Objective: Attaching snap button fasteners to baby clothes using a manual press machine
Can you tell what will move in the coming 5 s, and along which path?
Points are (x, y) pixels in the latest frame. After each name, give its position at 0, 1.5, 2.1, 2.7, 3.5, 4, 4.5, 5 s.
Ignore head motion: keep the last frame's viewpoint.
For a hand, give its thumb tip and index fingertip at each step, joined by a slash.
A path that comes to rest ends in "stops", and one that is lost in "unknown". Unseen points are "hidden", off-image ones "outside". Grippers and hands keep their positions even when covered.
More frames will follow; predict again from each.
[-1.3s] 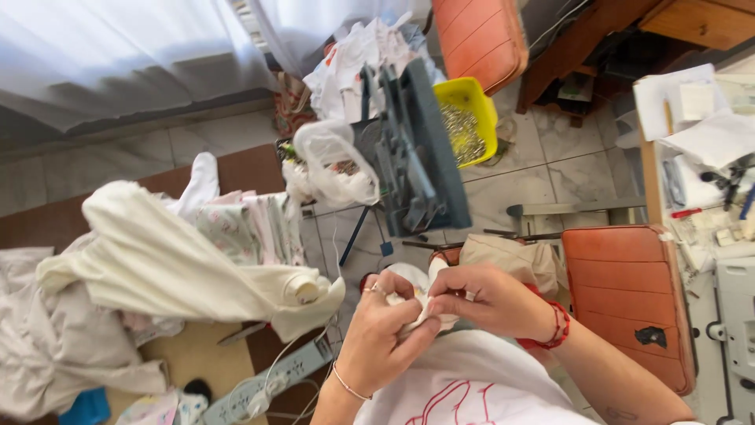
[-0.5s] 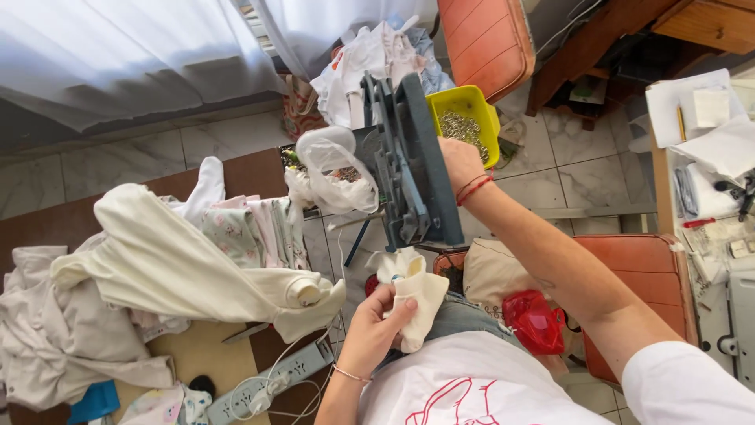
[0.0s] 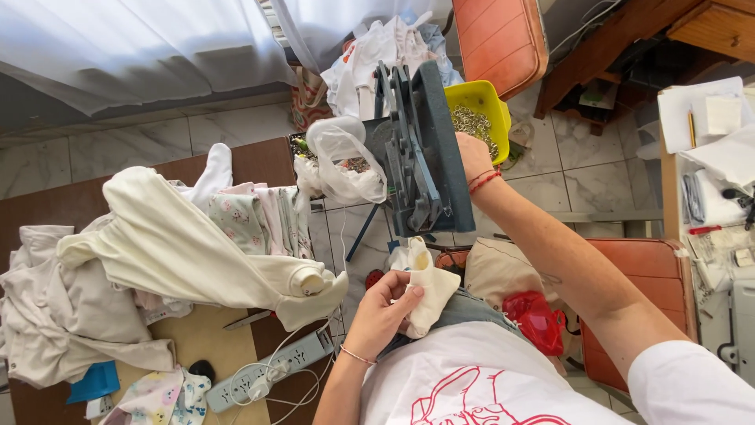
small cream baby garment with cartoon print: (425, 286) (386, 269) (415, 268) (403, 276) (404, 275) (402, 268) (402, 271) (407, 252)
left hand: (421, 289)/(421, 291) (419, 275)/(411, 272) (417, 275)/(415, 285) (406, 278)/(415, 279) (403, 261)/(410, 258) (400, 258)/(408, 254) (399, 258)/(407, 256) (399, 231)/(400, 234)
right hand: (434, 152)/(437, 157) (418, 232)/(417, 211) (475, 141)/(471, 146) (474, 141)/(472, 145) (416, 212)/(414, 211) (419, 217)/(416, 214) (423, 221)/(417, 217) (414, 221)/(411, 223)

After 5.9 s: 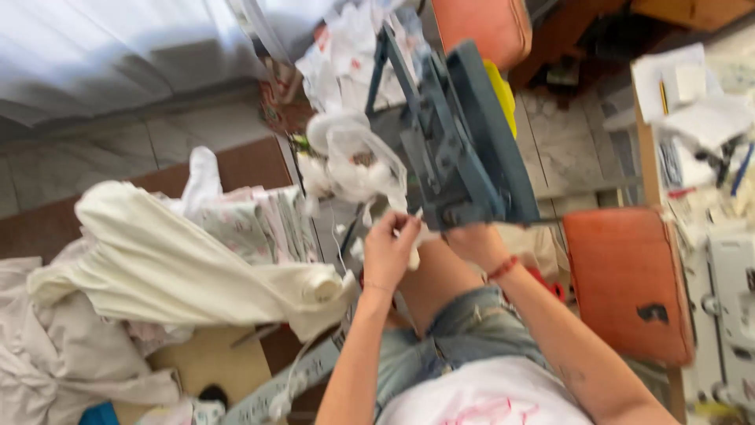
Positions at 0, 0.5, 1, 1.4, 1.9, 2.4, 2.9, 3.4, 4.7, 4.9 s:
small cream baby garment with cartoon print: (392, 224) (403, 235) (452, 256) (466, 263) (438, 258) (445, 263) (446, 261) (445, 259) (439, 263) (437, 263)
left hand: (418, 224)/(413, 230) (424, 229)/(420, 231) (451, 265)/(453, 271) (466, 275)/(469, 273) (454, 277)/(462, 277) (451, 277)/(457, 277) (453, 276)/(457, 280) (452, 274)/(458, 278) (446, 270)/(454, 262) (445, 271)/(453, 262)
right hand: (436, 227)/(445, 229) (441, 226)/(440, 219) (485, 198)/(481, 199) (449, 139)/(455, 141) (437, 162)/(441, 166) (440, 226)/(439, 221) (485, 135)/(484, 136) (479, 134)/(482, 135) (436, 214)/(429, 202) (439, 221)/(429, 206)

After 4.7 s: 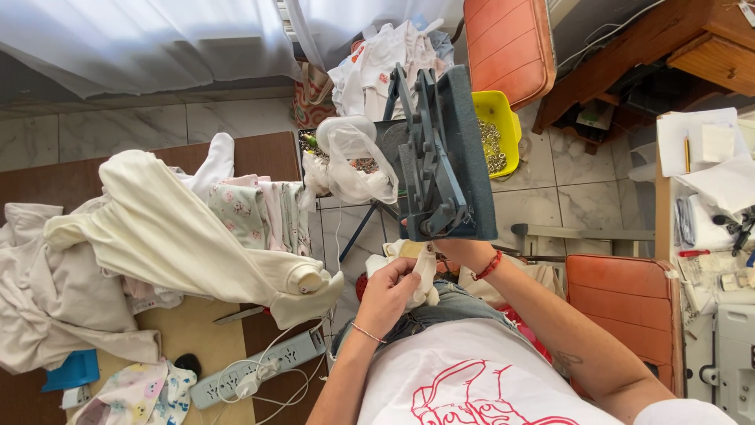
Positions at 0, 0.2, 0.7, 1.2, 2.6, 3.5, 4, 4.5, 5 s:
small cream baby garment with cartoon print: (413, 269) (411, 269) (412, 268) (413, 262) (399, 251) (419, 278) (419, 279) (412, 277) (418, 278)
left hand: (418, 277)/(427, 272) (416, 277)/(426, 271) (418, 280)/(429, 275) (405, 241)/(406, 241) (400, 232)/(399, 235) (392, 254)/(386, 267) (411, 268)/(412, 281) stops
right hand: (421, 223)/(416, 211) (425, 231)/(417, 215) (440, 254)/(425, 233) (425, 248)/(419, 233) (419, 227)/(416, 213) (446, 293)/(436, 264) (449, 114)/(454, 118) (450, 198)/(452, 203) (434, 236)/(428, 229)

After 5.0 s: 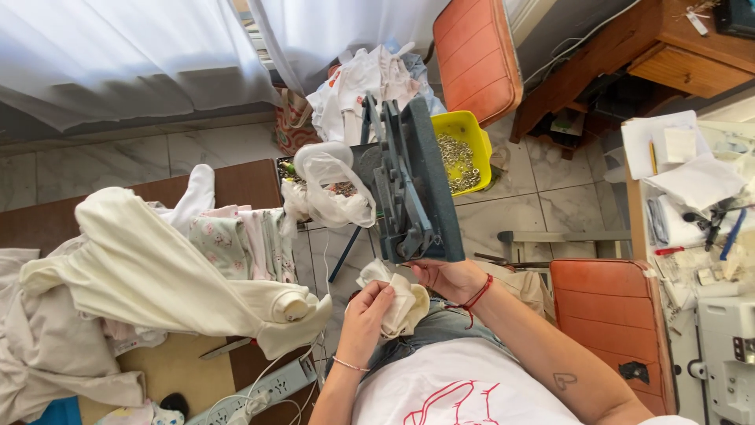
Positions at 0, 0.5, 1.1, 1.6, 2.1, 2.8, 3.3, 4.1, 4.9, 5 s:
small cream baby garment with cartoon print: (401, 302) (396, 296) (397, 302) (393, 300) (400, 299) (388, 271) (385, 273) (384, 284) (403, 310) (405, 303)
left hand: (391, 289)/(395, 302) (389, 288)/(391, 302) (386, 287)/(393, 290) (389, 289)/(397, 290) (394, 284)/(399, 285) (380, 251)/(381, 260) (379, 254)/(380, 261) (388, 260)/(391, 263) (399, 300)/(404, 305) (406, 304)/(407, 305)
right hand: (415, 258)/(410, 251) (461, 168)/(463, 168) (426, 234)/(421, 232) (409, 253)/(401, 238) (408, 277)/(402, 277) (413, 252)/(412, 251) (422, 254)/(418, 246) (394, 318)/(395, 292) (438, 314)/(421, 324) (441, 304)/(426, 314)

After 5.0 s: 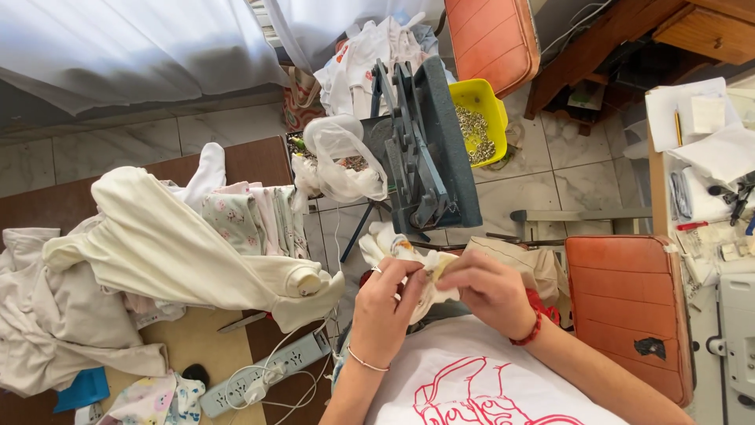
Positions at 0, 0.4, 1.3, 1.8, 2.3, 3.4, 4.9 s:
small cream baby garment with cartoon print: (419, 274) (425, 267) (420, 258) (436, 272) (433, 275) (425, 276) (409, 280)
left hand: (420, 275)/(421, 276) (435, 277)/(435, 273) (438, 294)/(427, 278) (436, 294)/(442, 297) (452, 306)/(440, 294) (439, 305)/(425, 295) (424, 303)/(408, 295)
right hand: (455, 275)/(441, 284) (454, 269)/(438, 261) (470, 258)/(452, 269) (494, 272)/(473, 289) (437, 109)/(441, 115) (453, 172)/(452, 171) (462, 160)/(454, 154)

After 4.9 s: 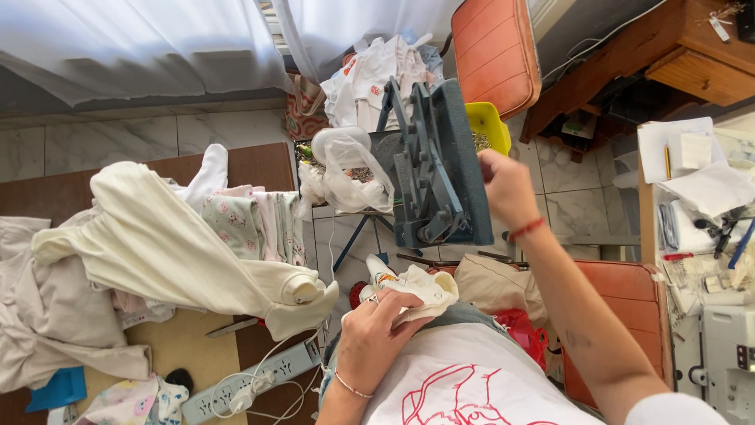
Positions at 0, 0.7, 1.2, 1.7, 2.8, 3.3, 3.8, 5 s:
small cream baby garment with cartoon print: (415, 292) (410, 291) (397, 300) (398, 300) (406, 256) (385, 235) (386, 237) (433, 291)
left hand: (429, 315)/(414, 306) (422, 311)/(408, 302) (395, 330)/(394, 335) (395, 340)/(400, 348) (400, 239)/(398, 243) (397, 235)/(397, 241) (394, 236)/(395, 245) (449, 308)/(429, 287)
right hand: (469, 177)/(461, 171) (426, 224)/(418, 222) (445, 324)/(439, 316) (425, 340)/(412, 337) (417, 224)/(419, 235) (414, 228)/(418, 232) (418, 233)/(424, 231) (445, 289)/(444, 290)

